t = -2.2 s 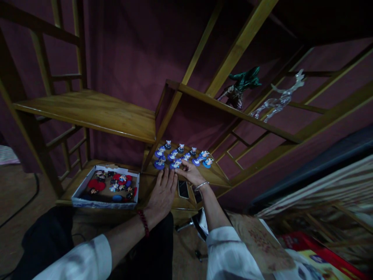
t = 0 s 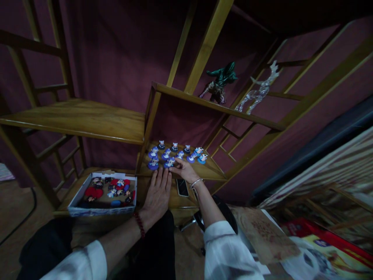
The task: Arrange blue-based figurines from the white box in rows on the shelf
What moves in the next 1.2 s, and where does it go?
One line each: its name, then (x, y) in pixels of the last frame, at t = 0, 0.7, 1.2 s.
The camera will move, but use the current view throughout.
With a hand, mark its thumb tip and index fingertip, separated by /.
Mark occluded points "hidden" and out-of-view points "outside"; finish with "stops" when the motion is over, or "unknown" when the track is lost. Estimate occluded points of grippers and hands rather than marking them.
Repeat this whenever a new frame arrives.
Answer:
left hand: (167, 191)/(171, 174) (162, 204)/(168, 187) (129, 211)/(135, 197)
right hand: (169, 169)/(169, 161) (169, 177)/(167, 176) (131, 192)/(128, 193)

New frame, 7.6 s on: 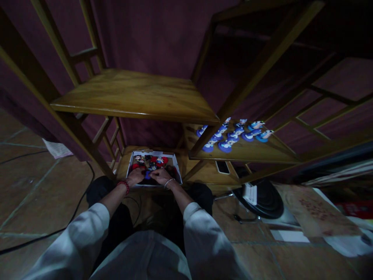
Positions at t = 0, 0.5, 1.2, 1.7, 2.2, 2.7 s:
round purple base: (147, 176) (145, 171) (144, 169) (145, 170) (147, 175) (146, 176)
left hand: (144, 177)/(148, 173) (144, 172)/(143, 173) (142, 171)/(142, 168) (143, 171)/(142, 169) (144, 175)/(144, 173) (145, 174)/(146, 175)
right hand: (150, 175)/(149, 176) (157, 169)/(153, 168) (161, 183)/(160, 178) (160, 181)/(159, 172) (161, 175)/(160, 169) (162, 175)/(158, 170)

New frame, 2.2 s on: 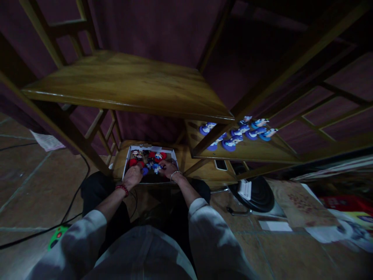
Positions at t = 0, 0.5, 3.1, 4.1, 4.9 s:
round purple base: (145, 171) (144, 172) (132, 157) (143, 164) (144, 170)
round light blue base: (156, 169) (157, 169) (139, 164) (155, 166) (155, 165)
left hand: (142, 171)/(142, 169) (143, 171)/(144, 171) (130, 159)/(128, 158) (139, 166)/(140, 163) (142, 169)/(142, 169)
right hand: (160, 171)/(158, 166) (161, 171)/(157, 167) (142, 166)/(141, 163) (157, 169)/(157, 164) (157, 168)/(155, 166)

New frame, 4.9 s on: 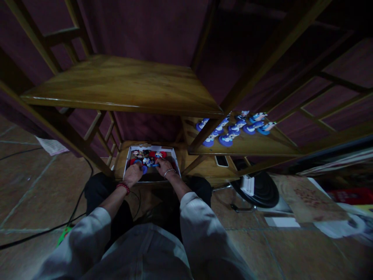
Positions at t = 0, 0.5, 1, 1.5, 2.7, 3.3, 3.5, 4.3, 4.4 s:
small white and dark figurine: hidden hidden hidden hidden hidden (152, 162) (154, 162) (162, 164) (162, 164)

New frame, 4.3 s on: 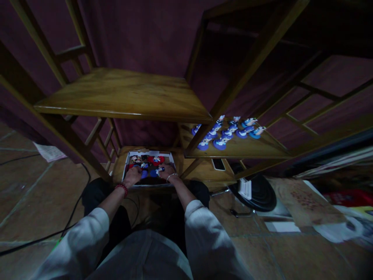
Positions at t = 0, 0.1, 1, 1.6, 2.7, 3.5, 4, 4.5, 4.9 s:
round purple base: (144, 174) (144, 174) (150, 172) (151, 170) (152, 167) (150, 166) (152, 164) (151, 162) (150, 159)
small white and dark figurine: (160, 169) (160, 169) (158, 167) (158, 167) (157, 165) (155, 165) (156, 164) stops
left hand: (142, 174)/(143, 173) (142, 174)/(143, 173) (149, 170)/(148, 169) (150, 168)/(148, 167) (150, 168)/(147, 168) (149, 167)/(146, 167) (149, 165)/(148, 161) (150, 165)/(149, 159) (149, 164)/(148, 156)
right hand: (160, 173)/(158, 168) (159, 173)/(157, 168) (158, 168)/(157, 164) (157, 168)/(157, 163) (156, 168)/(156, 163) (156, 167)/(155, 162) stops

